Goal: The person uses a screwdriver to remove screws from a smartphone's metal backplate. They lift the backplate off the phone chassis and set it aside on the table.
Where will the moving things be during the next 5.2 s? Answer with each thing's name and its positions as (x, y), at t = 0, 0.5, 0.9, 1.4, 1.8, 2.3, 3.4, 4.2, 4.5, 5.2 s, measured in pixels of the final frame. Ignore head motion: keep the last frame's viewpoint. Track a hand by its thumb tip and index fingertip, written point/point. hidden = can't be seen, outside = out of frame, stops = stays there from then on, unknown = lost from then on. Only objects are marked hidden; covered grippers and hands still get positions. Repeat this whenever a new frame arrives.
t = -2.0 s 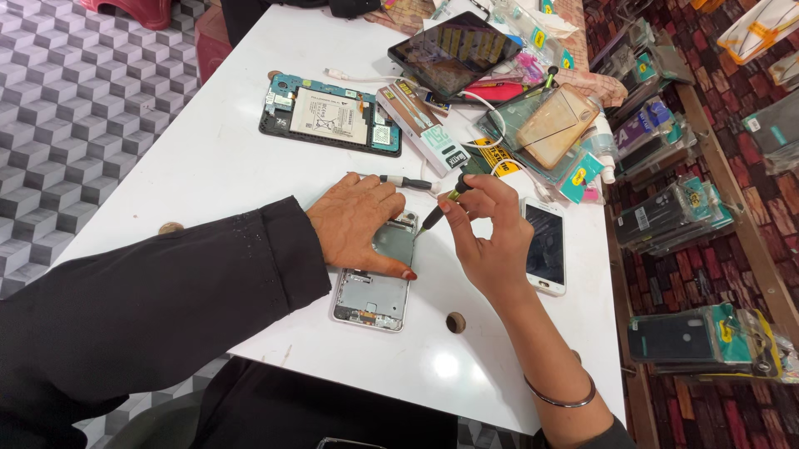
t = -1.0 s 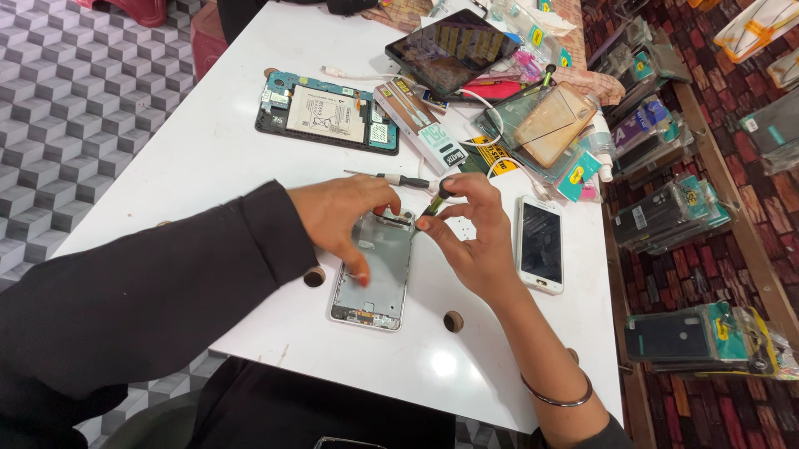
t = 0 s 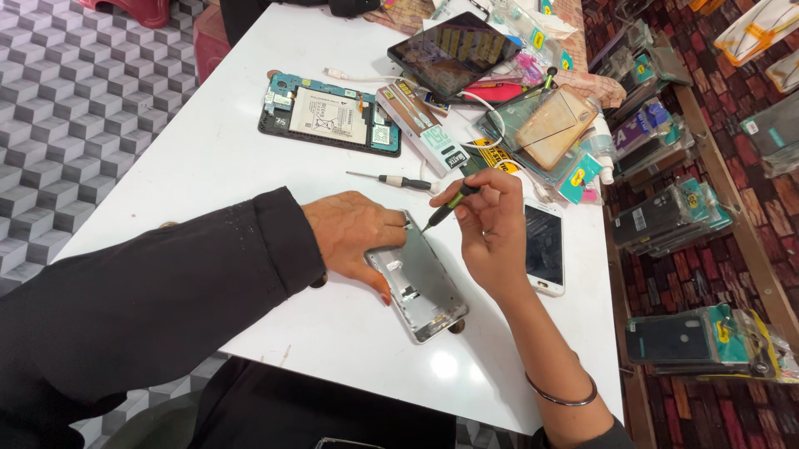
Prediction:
black and green screwdriver: (449, 205) (441, 195) (435, 190) (410, 217) (418, 210) (429, 207) (428, 204) (431, 203) (430, 205) (431, 196)
black tablet: (454, 54) (454, 54) (454, 54) (478, 45) (476, 47) (469, 54) (457, 62) stops
left hand: (386, 303)/(394, 248) (405, 301)/(387, 258) (432, 110)/(392, 41) (470, 96)/(430, 12) (464, 98)/(423, 12) (441, 98)/(419, 27) (411, 92)/outside (408, 86)/(384, 1) (412, 88)/(387, 3) (463, 38)/outside
right hand: (458, 208)/(472, 182) (429, 207)/(466, 169) (432, 202)/(450, 165) (415, 222)/(417, 197) (416, 220)/(422, 195) (422, 217)/(434, 189) (420, 217)/(430, 186) (417, 217)/(434, 182) (413, 219)/(433, 184) (420, 213)/(447, 176)

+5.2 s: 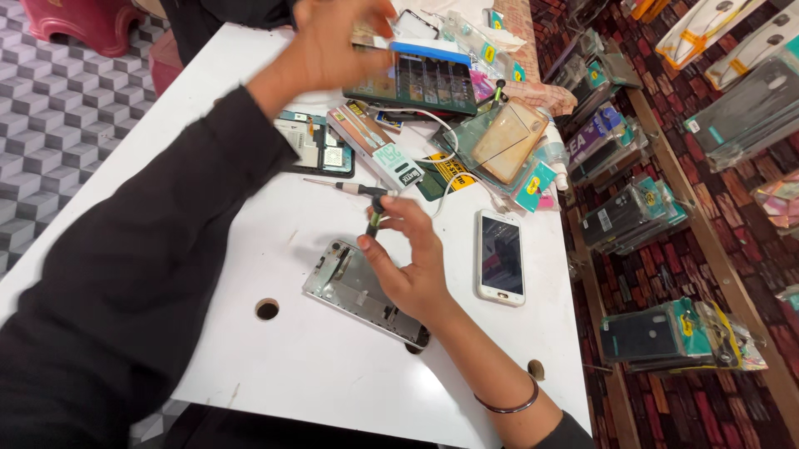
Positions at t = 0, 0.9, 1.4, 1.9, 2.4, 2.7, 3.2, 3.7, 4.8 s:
black and green screwdriver: (373, 222) (372, 231) (366, 228) (349, 232) (352, 236) (357, 235) (351, 239) (352, 238) (379, 229)
silver smartphone chassis: (370, 294) (358, 313) (354, 300) (346, 301) (341, 297) (341, 300) stops
left hand: (400, 57)/(395, 14) (324, 343)/(345, 258) (330, 337)/(347, 256) (309, 338)/(333, 261) (323, 308)/(332, 258) (333, 283)/(335, 255) (331, 283)/(336, 259) (330, 284)/(335, 260) (327, 284)/(334, 269)
right hand: (366, 240)/(386, 202) (365, 245)/(396, 205) (357, 244)/(386, 203) (342, 251)/(364, 209) (357, 242)/(369, 213) (362, 238)/(380, 211) (355, 244)/(368, 215) (356, 242)/(368, 216) (379, 235)/(411, 209)

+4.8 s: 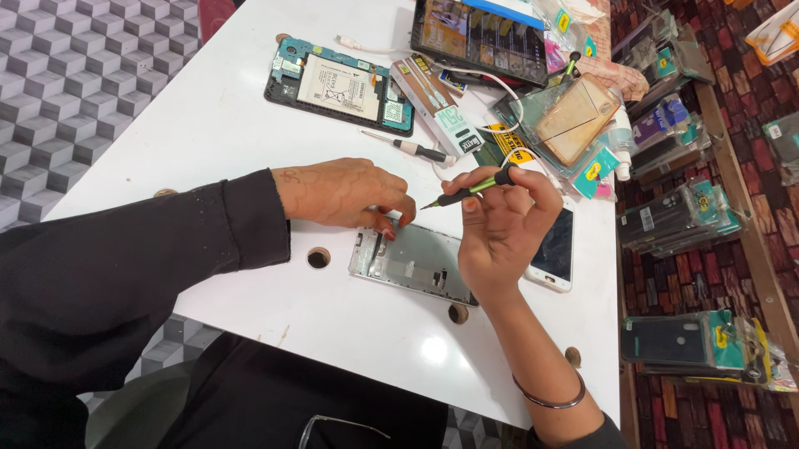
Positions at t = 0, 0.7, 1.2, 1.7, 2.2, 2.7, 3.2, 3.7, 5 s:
black and green screwdriver: (471, 191) (474, 190) (463, 191) (445, 194) (484, 187) (543, 181) (557, 181) (535, 175) (460, 185)
silver smartphone chassis: (413, 262) (414, 261) (413, 260) (413, 259) (418, 253) (426, 203) (431, 149) (415, 231) (415, 242)
left hand: (393, 241)/(399, 227) (389, 241)/(406, 226) (390, 239)/(398, 225) (394, 254)/(400, 223) (383, 267)/(394, 210) (376, 214)/(415, 215) (406, 164)/(419, 144) (403, 195)/(406, 181) (385, 278)/(401, 207)
right hand: (465, 197)/(513, 175) (468, 196)/(515, 174) (459, 199)/(503, 170) (442, 202)/(473, 170) (479, 193)/(498, 177) (532, 182)/(562, 174) (549, 196)/(588, 174) (514, 174)/(581, 160) (447, 188)/(493, 161)

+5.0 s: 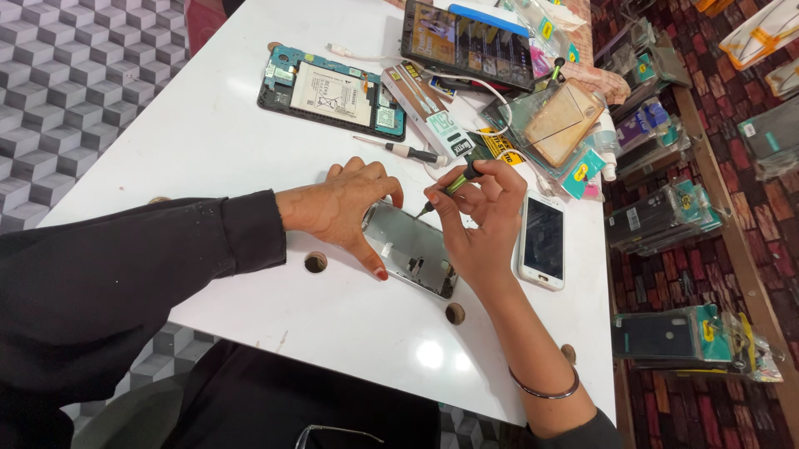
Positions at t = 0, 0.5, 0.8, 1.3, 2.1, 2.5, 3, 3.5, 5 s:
left hand: (378, 284)/(392, 214) (381, 285)/(396, 217) (380, 288)/(401, 221) (384, 290)/(406, 224) (403, 229)/(391, 215) (378, 274)/(402, 229) (396, 268)/(402, 225) (401, 256)/(402, 228) (402, 258)/(401, 232)
right hand: (436, 193)/(479, 165) (438, 187)/(482, 151) (445, 191)/(480, 153) (440, 192)/(485, 159) (441, 191)/(473, 150) (434, 194)/(460, 154) (450, 190)/(475, 145) stops

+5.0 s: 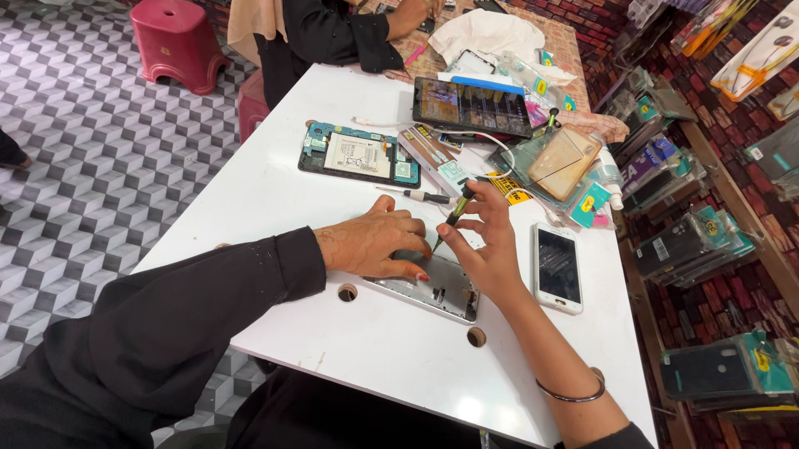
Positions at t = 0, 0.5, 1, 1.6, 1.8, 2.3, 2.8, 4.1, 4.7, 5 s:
left hand: (423, 284)/(421, 264) (423, 285)/(423, 264) (422, 286)/(423, 265) (424, 282)/(420, 261) (425, 284)/(417, 262) (426, 297)/(415, 262) (424, 297)/(420, 256) (426, 300)/(412, 260) stops
right hand: (442, 230)/(472, 184) (458, 228)/(480, 176) (456, 227)/(476, 178) (441, 231)/(468, 182) (452, 229)/(469, 179) (462, 224)/(484, 177) (451, 227)/(483, 183) (455, 230)/(482, 190) (461, 230)/(488, 191) (461, 229)/(489, 190)

